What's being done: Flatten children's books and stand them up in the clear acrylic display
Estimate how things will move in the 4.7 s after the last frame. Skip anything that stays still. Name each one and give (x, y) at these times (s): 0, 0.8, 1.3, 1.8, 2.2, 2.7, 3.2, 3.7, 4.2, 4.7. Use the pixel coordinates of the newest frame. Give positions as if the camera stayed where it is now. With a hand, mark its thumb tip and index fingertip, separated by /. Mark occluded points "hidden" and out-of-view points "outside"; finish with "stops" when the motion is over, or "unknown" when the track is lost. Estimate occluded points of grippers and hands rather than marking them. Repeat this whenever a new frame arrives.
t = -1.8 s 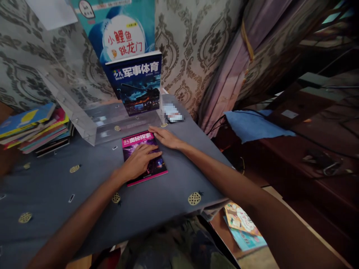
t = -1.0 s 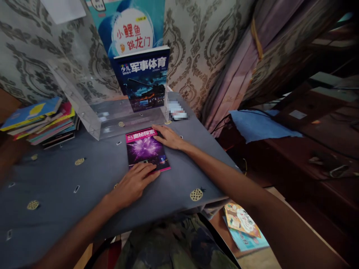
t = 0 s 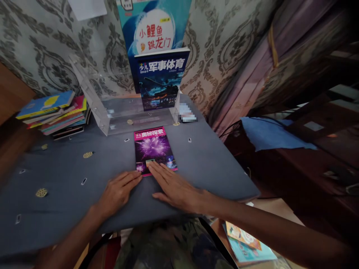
pink and purple children's book: (154, 149) (154, 149) (154, 149) (154, 149) (153, 149) (143, 155) (136, 154) stops
left hand: (128, 183)/(145, 177) (135, 165)/(146, 161) (136, 146)/(144, 140) (136, 144)/(143, 137) (135, 143)/(143, 137) (135, 142)/(142, 138) (158, 157)/(155, 147) (156, 153)/(154, 153) (156, 152)/(153, 152) (157, 154)/(155, 149)
right hand: (152, 195)/(147, 166) (165, 179)/(156, 160) (156, 149)/(151, 138) (155, 140)/(152, 130) (158, 137)/(156, 128) (161, 141)/(158, 138) (166, 139)/(158, 138) (169, 134)/(162, 133) (171, 134)/(163, 132) (164, 144)/(158, 142)

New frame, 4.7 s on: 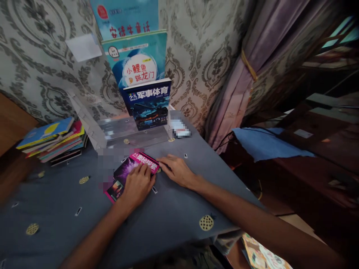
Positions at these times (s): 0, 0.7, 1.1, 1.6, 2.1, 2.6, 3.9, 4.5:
pink and purple children's book: (132, 177) (130, 182) (126, 181) (127, 178) (127, 178) (127, 179) (131, 177) (140, 158)
left hand: (153, 174)/(151, 169) (123, 220)/(131, 190) (128, 209)/(133, 194) (131, 202)/(137, 192) (132, 205)/(137, 194) (130, 200)/(135, 192) (120, 166)/(121, 163) (122, 150)/(125, 145)
right hand: (159, 164)/(153, 161) (158, 167)/(153, 165) (155, 167)/(148, 161) (149, 181)/(142, 178) (146, 198)/(140, 197) (145, 209)/(141, 207) (151, 176)/(146, 174) (159, 155)/(157, 154)

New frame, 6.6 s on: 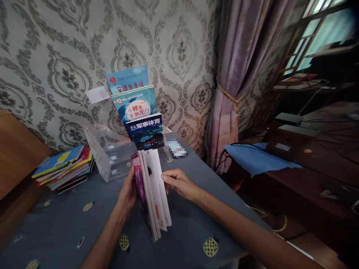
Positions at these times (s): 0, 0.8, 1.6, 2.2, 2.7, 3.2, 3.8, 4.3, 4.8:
pink and purple children's book: (150, 191) (137, 203) (140, 202) (138, 202) (139, 201) (143, 205) (144, 204) (145, 205) (144, 200)
left hand: (137, 166)/(143, 169) (144, 179)/(141, 177) (157, 206)/(158, 200) (148, 217)/(149, 201) (148, 235)/(144, 211) (149, 240)/(153, 225) (152, 241)/(151, 225) (137, 189)/(136, 180) (133, 178)/(136, 179)
right hand: (162, 177)/(160, 187) (162, 176)/(160, 174) (158, 185)/(154, 185) (159, 208)/(154, 202) (165, 189)/(159, 191) (164, 186)/(157, 186) (157, 202)/(155, 190) (154, 235)/(149, 210) (154, 200)/(149, 186)

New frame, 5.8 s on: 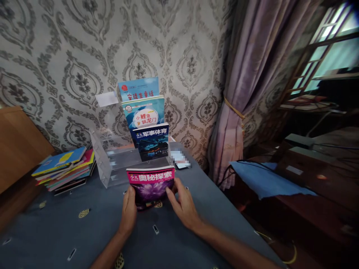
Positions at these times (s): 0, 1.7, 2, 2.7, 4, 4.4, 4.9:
pink and purple children's book: (151, 190) (156, 164) (156, 170) (153, 135) (152, 142) stops
left hand: (131, 185)/(136, 183) (141, 162)/(143, 168) (143, 173)/(144, 171) (138, 138)/(141, 138) (137, 143)/(136, 144) stops
right hand: (168, 187)/(167, 188) (169, 165)/(168, 165) (170, 173)/(169, 175) (166, 137)/(167, 138) (167, 141)/(163, 140) stops

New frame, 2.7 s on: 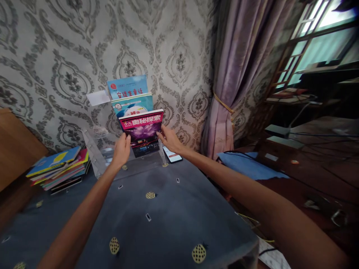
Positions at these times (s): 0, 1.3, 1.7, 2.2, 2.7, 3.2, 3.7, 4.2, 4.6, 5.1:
pink and purple children's book: (142, 131) (143, 138) (143, 137) (144, 137) (144, 137) (144, 138) (144, 137) (145, 138) stops
left hand: (130, 135)/(133, 135) (130, 139)/(129, 141) (130, 139)/(130, 141) (130, 139)/(130, 141) (130, 139)/(129, 141) (131, 140)/(130, 143) (131, 140)/(131, 144) (131, 141)/(131, 145) (132, 142)/(130, 145) (129, 150)/(127, 149)
right hand: (157, 133)/(157, 134) (159, 137)/(155, 136) (160, 137)/(155, 137) (160, 137)/(155, 137) (160, 139)/(155, 136) (161, 139)/(157, 133) (163, 148)/(157, 142) (164, 150)/(158, 143) (163, 160)/(160, 150) (159, 177)/(153, 168)

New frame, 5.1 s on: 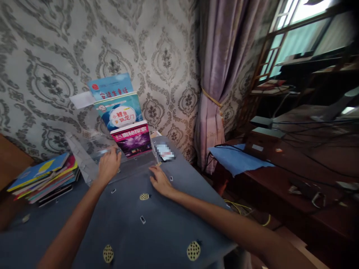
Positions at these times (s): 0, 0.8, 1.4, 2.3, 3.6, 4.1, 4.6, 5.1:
left hand: (120, 152)/(118, 151) (117, 150)/(118, 147) (118, 142)/(121, 143) (120, 144)/(122, 147) (121, 145)/(121, 147) (121, 145)/(121, 147) (70, 165)/(75, 163) (62, 169)/(57, 167)
right hand: (152, 177)/(147, 168) (155, 147)/(154, 140) (148, 133)/(144, 134) (148, 139)/(144, 132) (148, 141)/(144, 131) (138, 150)/(133, 137) stops

